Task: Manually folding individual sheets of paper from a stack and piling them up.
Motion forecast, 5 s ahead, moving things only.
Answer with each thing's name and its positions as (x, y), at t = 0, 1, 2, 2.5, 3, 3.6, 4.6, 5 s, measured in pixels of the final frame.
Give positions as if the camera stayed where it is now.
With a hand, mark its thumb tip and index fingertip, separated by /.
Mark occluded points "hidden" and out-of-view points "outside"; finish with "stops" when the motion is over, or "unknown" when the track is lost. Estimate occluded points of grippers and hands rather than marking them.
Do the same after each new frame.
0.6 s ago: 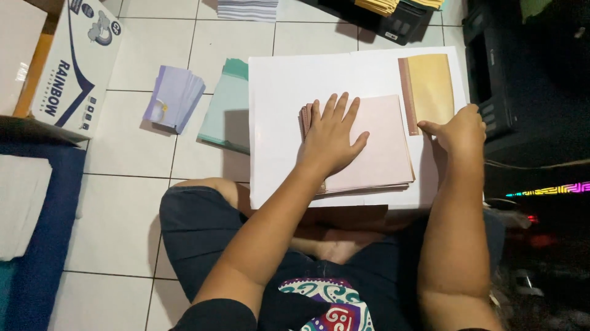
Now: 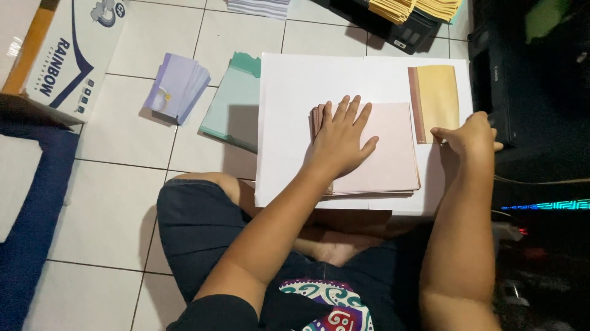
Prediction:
yellow and pink folded sheet with brown border: (435, 103) (371, 139) (366, 144) (368, 145) (367, 142) hidden hidden hidden
stack of pink sheets with brown borders: (366, 149) (366, 149) (366, 149) (366, 149) (366, 149) (365, 149) (392, 146) (374, 150)
left hand: (376, 138)/(369, 105) (351, 154)/(352, 153) (355, 171)/(344, 140) (355, 174)/(344, 140) (355, 173)/(344, 140) (338, 156)/(319, 122) (356, 140)/(343, 115) (341, 145)/(320, 134)
right hand: (432, 130)/(473, 121) (383, 176)/(392, 146) (405, 165)/(414, 153) (361, 164)/(359, 139) (356, 156)/(363, 129) (398, 152)/(420, 144) (417, 147)/(415, 141) (397, 152)/(406, 143)

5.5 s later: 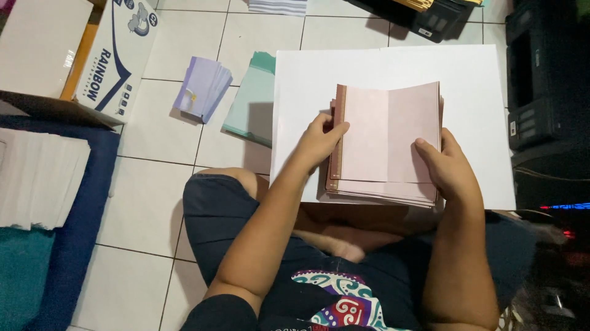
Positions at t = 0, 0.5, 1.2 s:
stack of pink sheets with brown borders: (385, 143) (391, 144) (399, 133)
left hand: (350, 126)/(334, 123) (355, 136)/(353, 134) (361, 143)/(346, 109)
right hand: (413, 139)/(419, 138) (434, 143)/(448, 113) (444, 160)/(460, 131)

